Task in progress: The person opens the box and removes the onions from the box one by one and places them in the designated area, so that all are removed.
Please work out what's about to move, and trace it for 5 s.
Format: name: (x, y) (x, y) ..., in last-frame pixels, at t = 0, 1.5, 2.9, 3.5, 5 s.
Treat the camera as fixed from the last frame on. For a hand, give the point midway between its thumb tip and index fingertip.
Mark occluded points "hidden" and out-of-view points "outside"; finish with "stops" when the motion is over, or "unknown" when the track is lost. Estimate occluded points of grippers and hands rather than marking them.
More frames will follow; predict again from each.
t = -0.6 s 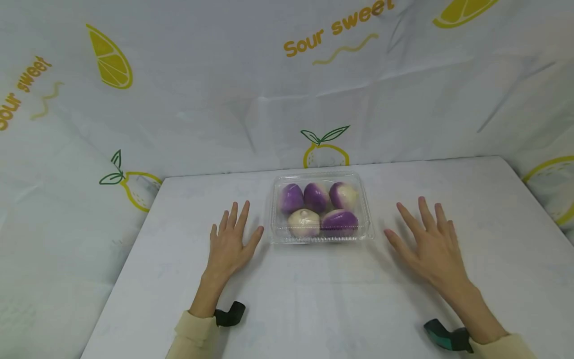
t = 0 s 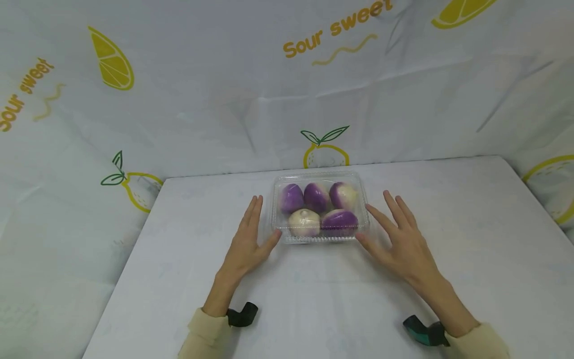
left hand: (277, 215) (304, 223) (297, 220) (289, 221) (290, 218)
right hand: (371, 224) (338, 233) (337, 228) (337, 228) (348, 229)

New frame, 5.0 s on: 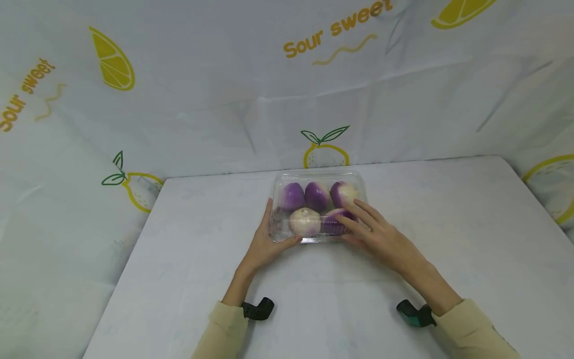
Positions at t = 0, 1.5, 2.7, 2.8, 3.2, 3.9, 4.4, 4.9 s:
clear plastic clamshell box: (319, 208) (320, 209) (320, 217) (320, 219) (320, 224) (321, 229) (322, 234) (321, 238)
left hand: (291, 218) (291, 218) (291, 232) (291, 234) (290, 239) (290, 243) (290, 247) (289, 251)
right hand: (348, 229) (350, 224) (364, 192) (367, 186) (382, 169) (380, 164) (372, 172) (370, 182)

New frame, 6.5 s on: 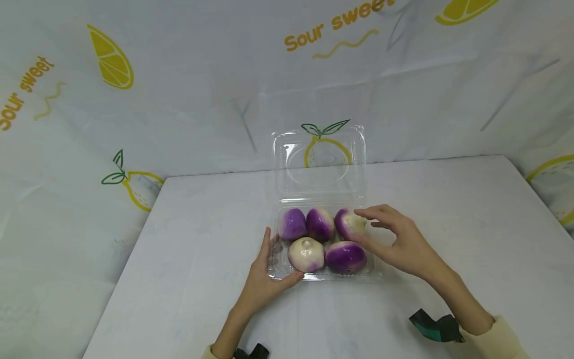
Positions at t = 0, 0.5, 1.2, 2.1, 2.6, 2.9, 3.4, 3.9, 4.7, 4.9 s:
purple onion: (345, 257) (345, 257) (345, 257) (345, 257) (344, 251) (348, 247) (363, 237) (384, 224) (400, 219) (400, 219)
right hand: (364, 229) (354, 251) (352, 258) (350, 258) (350, 252) (354, 247) (371, 234) (394, 221) (411, 216) (411, 215)

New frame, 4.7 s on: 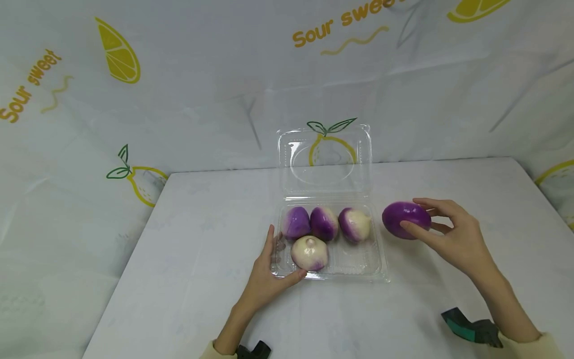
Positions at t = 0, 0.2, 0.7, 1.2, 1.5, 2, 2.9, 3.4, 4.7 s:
right hand: (417, 217) (418, 216) (418, 219) (414, 224) (413, 224) (418, 222) (420, 222) (422, 223) (385, 223)

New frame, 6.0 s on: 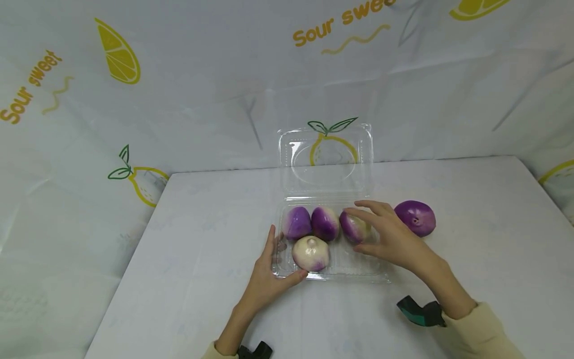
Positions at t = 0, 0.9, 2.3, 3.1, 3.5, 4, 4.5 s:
purple and white onion: (355, 224) (356, 225) (363, 211) (381, 204) (396, 202) (419, 201) (444, 200)
right hand: (357, 232) (355, 229) (368, 215) (384, 206) (399, 205) (426, 204) (451, 202)

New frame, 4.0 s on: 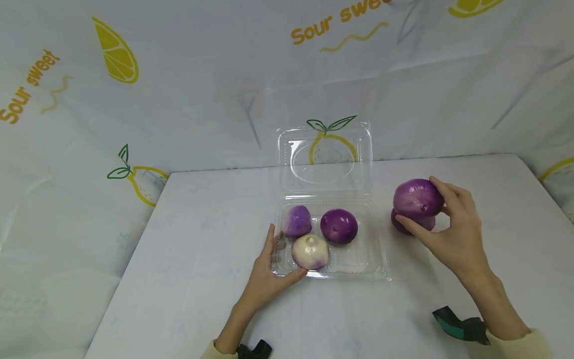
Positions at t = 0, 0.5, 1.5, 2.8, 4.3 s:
purple and white onion: (418, 199) (444, 198) (460, 208) (456, 217) (454, 216)
right hand: (425, 202) (450, 200) (469, 208) (463, 217) (460, 217)

